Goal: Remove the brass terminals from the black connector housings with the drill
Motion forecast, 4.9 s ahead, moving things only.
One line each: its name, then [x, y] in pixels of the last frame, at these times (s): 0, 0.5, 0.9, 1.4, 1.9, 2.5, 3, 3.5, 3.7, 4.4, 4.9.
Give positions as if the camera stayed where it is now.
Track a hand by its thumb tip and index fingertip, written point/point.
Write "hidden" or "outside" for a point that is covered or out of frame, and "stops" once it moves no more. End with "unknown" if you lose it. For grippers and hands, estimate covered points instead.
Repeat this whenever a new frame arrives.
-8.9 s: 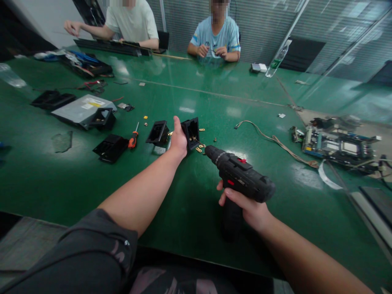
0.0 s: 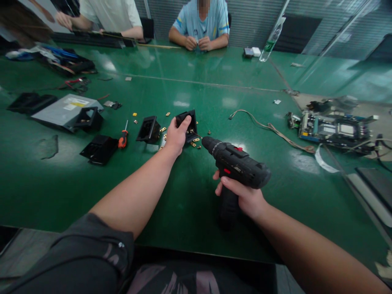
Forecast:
left hand: [190, 115]/[185, 119] [185, 114]/[185, 119] [181, 111]/[184, 117] [177, 108]/[185, 116] stops

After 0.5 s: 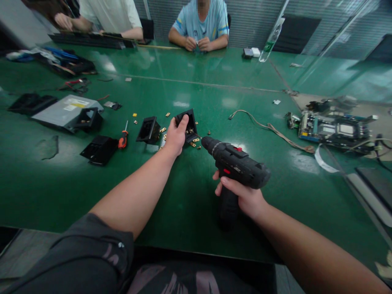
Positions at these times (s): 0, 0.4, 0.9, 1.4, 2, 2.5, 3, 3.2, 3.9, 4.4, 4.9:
left hand: [185, 114]/[185, 119] [181, 111]/[184, 117] [177, 108]/[185, 116] stops

